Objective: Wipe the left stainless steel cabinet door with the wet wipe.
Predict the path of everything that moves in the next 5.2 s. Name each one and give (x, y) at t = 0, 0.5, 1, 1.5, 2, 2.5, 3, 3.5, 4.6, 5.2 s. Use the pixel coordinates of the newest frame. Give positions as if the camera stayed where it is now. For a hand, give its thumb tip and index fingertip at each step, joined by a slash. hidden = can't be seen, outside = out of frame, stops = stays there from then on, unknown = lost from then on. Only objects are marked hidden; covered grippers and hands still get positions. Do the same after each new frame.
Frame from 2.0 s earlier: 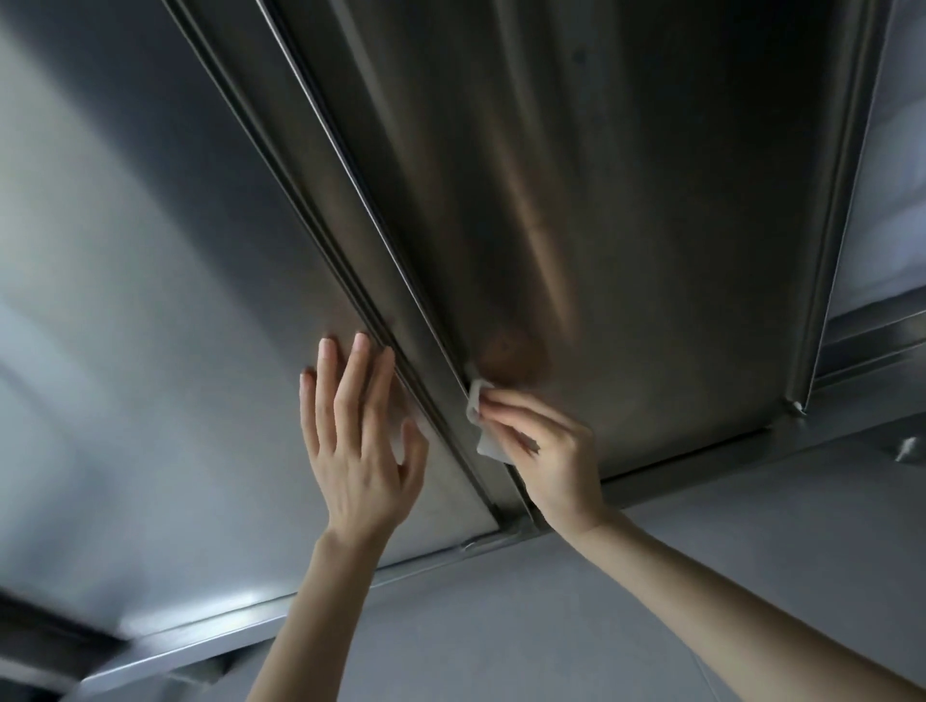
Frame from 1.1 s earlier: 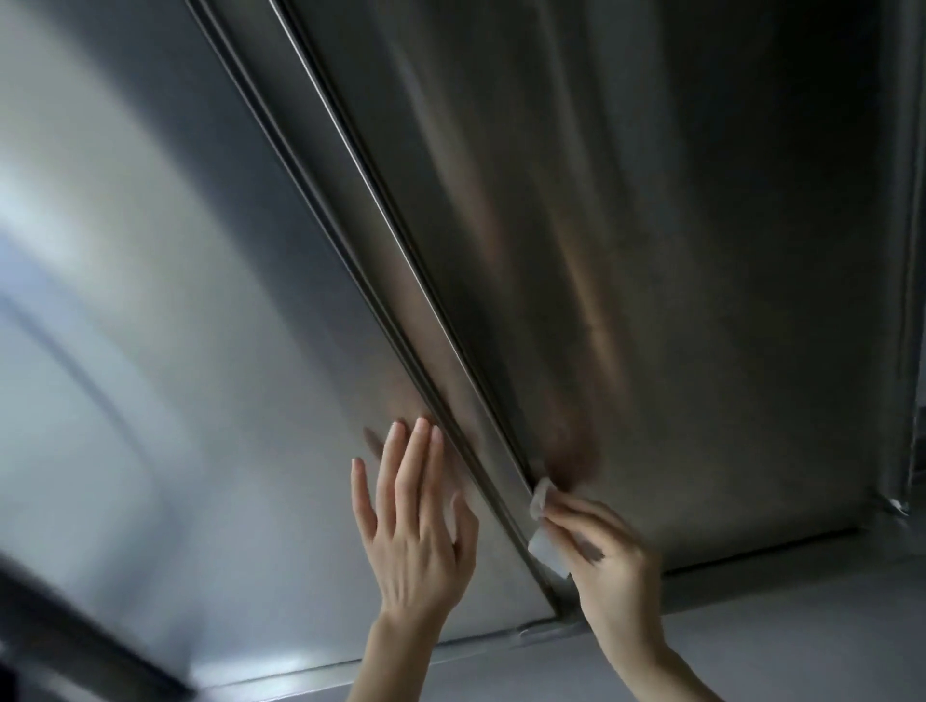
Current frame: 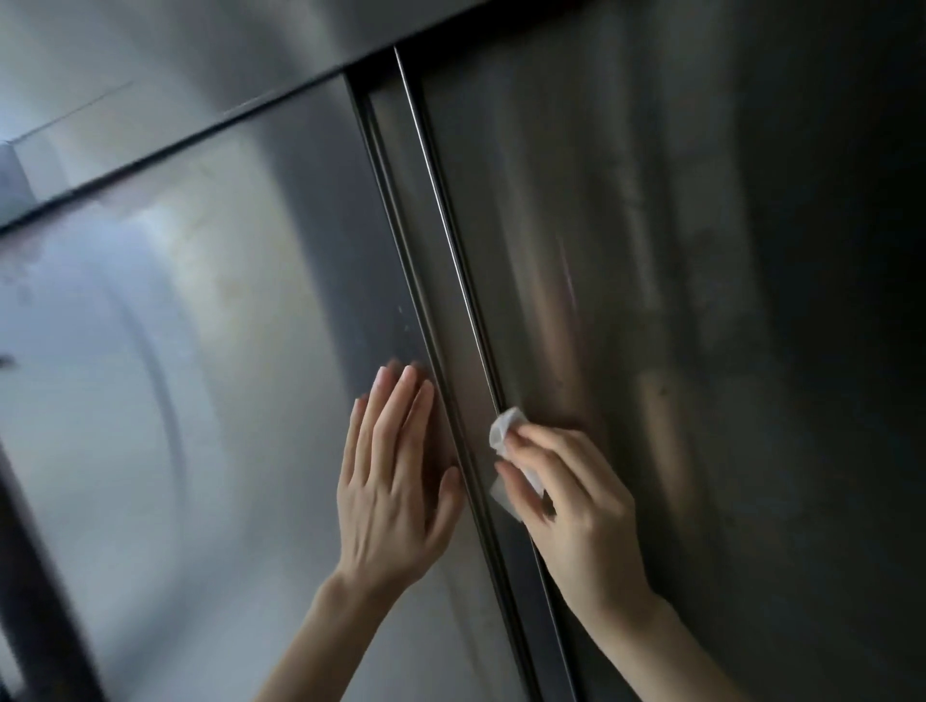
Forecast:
white wet wipe: (508, 441) (474, 334) (438, 209) (411, 107) (419, 125) (461, 264) (516, 458) outside outside outside
stainless steel sliding cabinet door: (702, 362) (702, 362) (702, 362) (702, 362) (702, 362) (702, 362) (702, 362) (702, 362) (702, 362) (633, 404)
left hand: (448, 454)/(423, 377) (454, 408)/(416, 326) (452, 409)/(417, 322) (451, 411)/(418, 327) (454, 410)/(413, 327) (425, 451)/(401, 374) (431, 541)/(430, 466) (470, 665)/(481, 583) outside/(902, 668) outside
right hand: (510, 451)/(510, 430) (468, 325)/(473, 302) (427, 184)/(430, 167) (400, 79)/(404, 78) (412, 107)/(410, 96) (462, 260)/(463, 239) (513, 456)/(521, 437) outside outside outside

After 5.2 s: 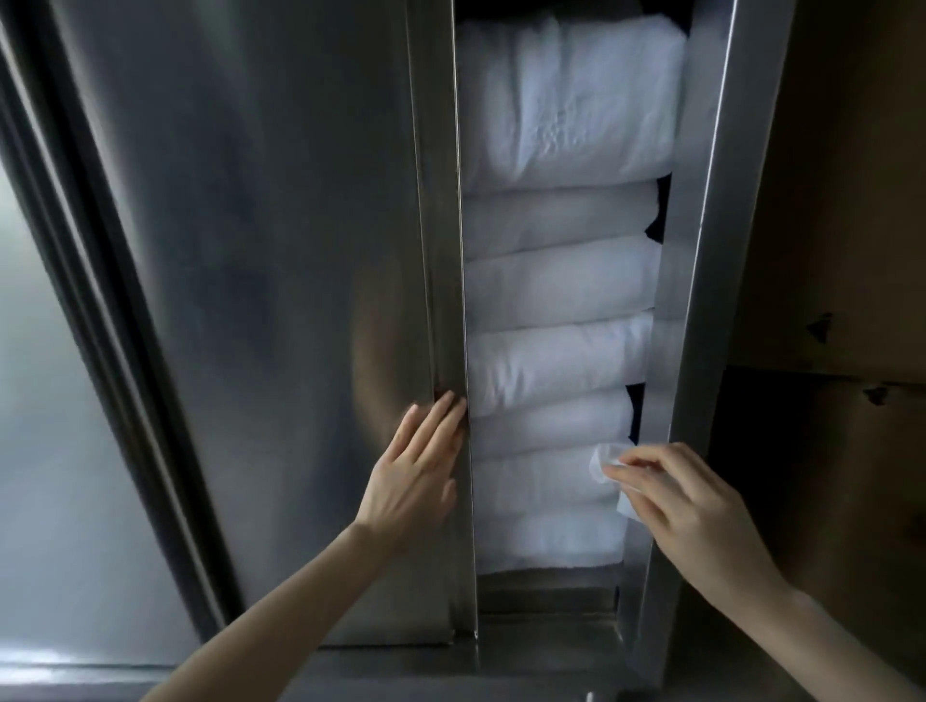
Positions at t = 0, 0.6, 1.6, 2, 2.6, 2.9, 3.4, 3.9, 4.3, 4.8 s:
white wet wipe: (611, 470) (640, 467) (684, 336) (635, 1) outside outside outside (651, 38) (647, 79) (643, 115)
stainless steel sliding cabinet door: (297, 304) (361, 322) (397, 222) stops
left hand: (438, 486)/(451, 421) (514, 502)/(539, 414) (558, 312)/(561, 240) (555, 124)/(560, 42) (553, 129)/(563, 37) stops
right hand: (634, 498)/(617, 469) (662, 480)/(647, 463) (715, 337)/(691, 323) (661, 4)/outside (670, 34)/outside (679, 38)/outside (668, 3)/outside (642, 81)/(654, 44) (621, 111)/(643, 81) (638, 152)/(641, 119)

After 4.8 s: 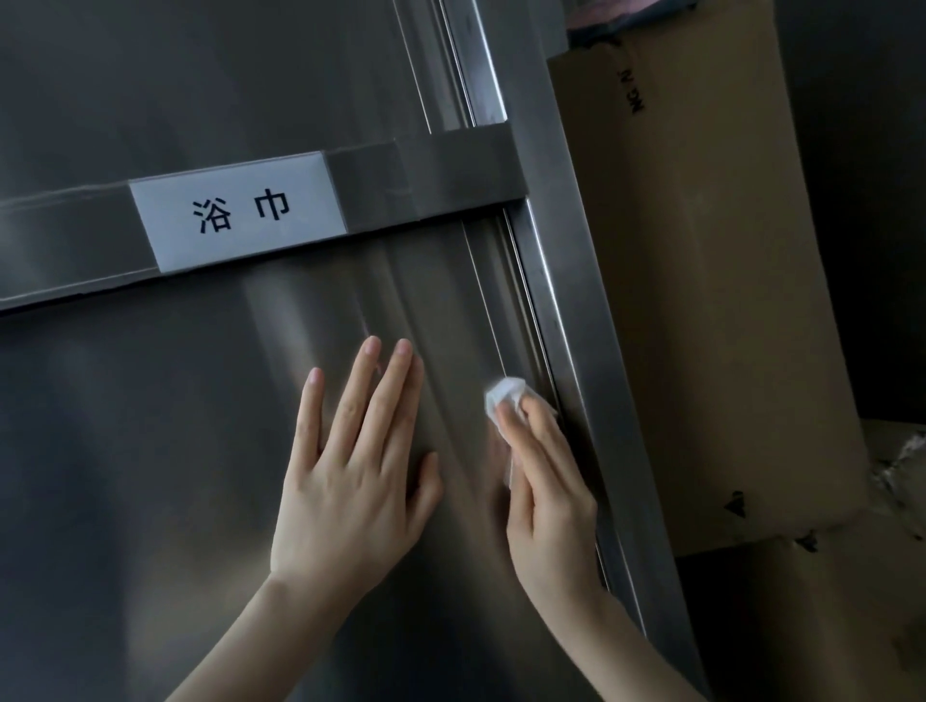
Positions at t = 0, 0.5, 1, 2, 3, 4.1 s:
white wet wipe: (506, 401) (493, 355) (512, 233) (547, 392) (604, 657) outside
left hand: (420, 441)/(397, 354) (419, 440)/(401, 354) (421, 445)/(397, 357) (442, 544)/(430, 460) (486, 653)/(475, 585) outside/(568, 663)
right hand: (517, 445)/(506, 400) (517, 381)/(502, 352) (520, 291)/(495, 250) (553, 432)/(534, 422) (594, 692)/(595, 653) outside

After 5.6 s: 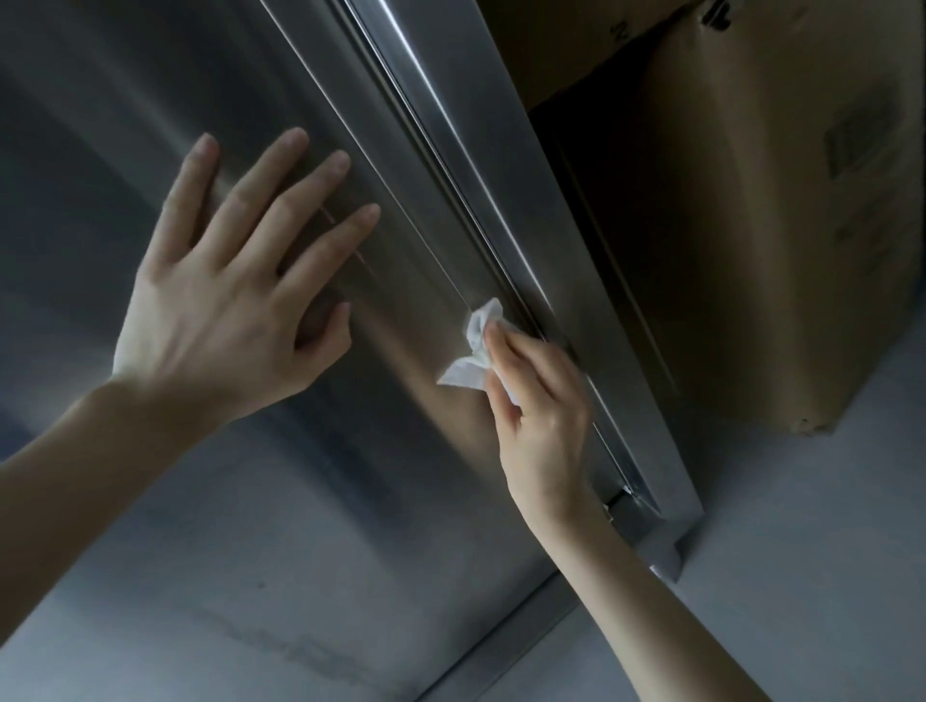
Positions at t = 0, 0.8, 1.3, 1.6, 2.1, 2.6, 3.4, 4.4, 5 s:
white wet wipe: (476, 347) (570, 481) (580, 495) (592, 509) (593, 488) (552, 391) (635, 487) (544, 370) (497, 260)
left hand: (334, 274)/(351, 189) (432, 435)/(450, 369) (495, 509)/(521, 452) (500, 508)/(522, 449) (497, 543)/(515, 469) (519, 553)/(512, 468) (501, 581)/(506, 500) (506, 597)/(498, 503) (395, 500)/(448, 388)
right hand: (505, 351)/(500, 322) (583, 479)/(584, 456) (591, 497)/(592, 475) (605, 510)/(604, 488) (613, 489)/(593, 474) (572, 367)/(558, 375) (670, 498)/(648, 477) (620, 386)/(595, 380) (517, 225)/(495, 246)

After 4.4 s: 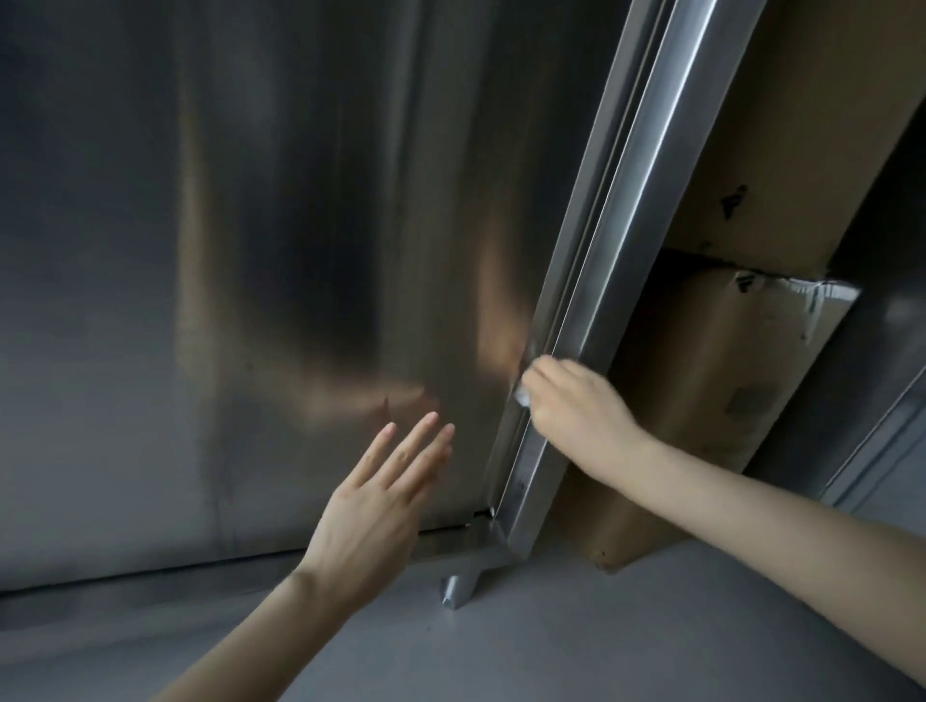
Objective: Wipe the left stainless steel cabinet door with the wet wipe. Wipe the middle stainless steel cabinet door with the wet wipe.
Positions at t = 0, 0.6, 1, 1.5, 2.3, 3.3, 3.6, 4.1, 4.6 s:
white wet wipe: (525, 388) (613, 299) outside hidden hidden hidden hidden hidden hidden
left hand: (393, 514)/(432, 449) (460, 376)/(510, 344) outside unknown
right hand: (562, 432)/(555, 416) (638, 292)/(613, 292) outside unknown

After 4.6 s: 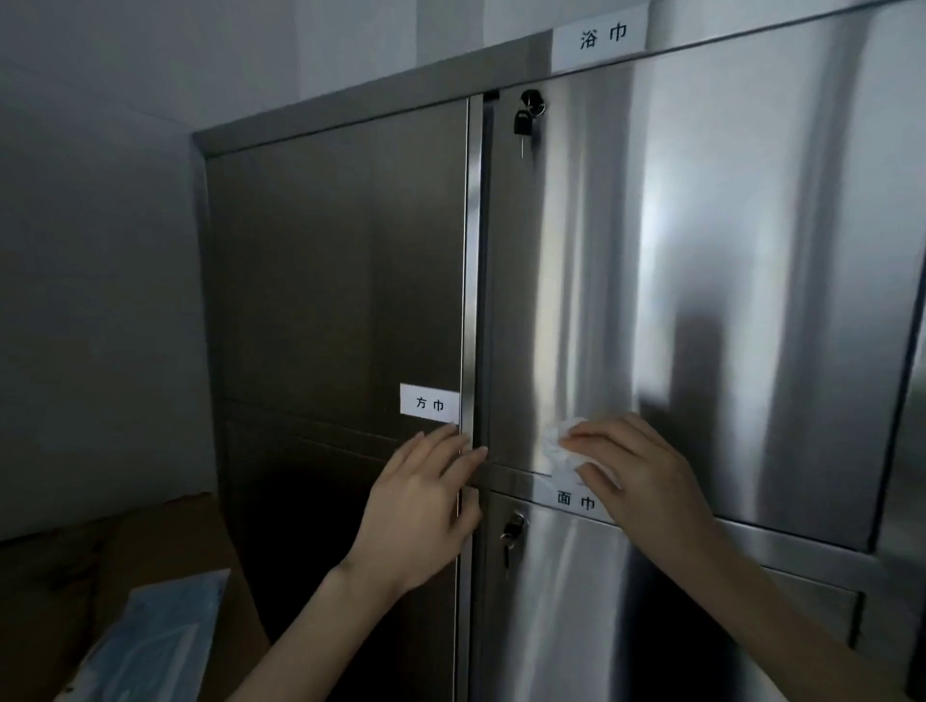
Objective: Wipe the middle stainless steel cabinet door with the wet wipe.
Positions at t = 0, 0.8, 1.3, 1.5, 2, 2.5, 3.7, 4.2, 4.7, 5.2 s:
white wet wipe: (566, 452) (515, 322) (490, 325) (494, 331) (513, 325) (529, 312) (535, 337) (593, 337) (558, 310) (506, 291)
hinged stainless steel cabinet door with black key: (687, 282) (687, 282) (687, 282) (687, 282) (687, 282) (687, 282) (577, 279) (633, 276) (626, 285) (592, 284)
left hand: (470, 492)/(479, 459) (445, 354)/(452, 317) (455, 358)/(462, 313) (456, 360)/(463, 314) (484, 361)/(491, 325) (482, 363)/(497, 329) (479, 379)/(487, 336) (499, 372)/(499, 315) (491, 376)/(499, 313) (476, 335)/(448, 269)
right hand: (586, 456)/(565, 440) (530, 321)/(521, 313) (501, 331)/(497, 320) (503, 338)/(501, 329) (522, 331)/(517, 324) (539, 318)/(533, 309) (545, 342)/(540, 332) (606, 343)/(599, 335) (571, 315)/(564, 308) (522, 295)/(512, 286)

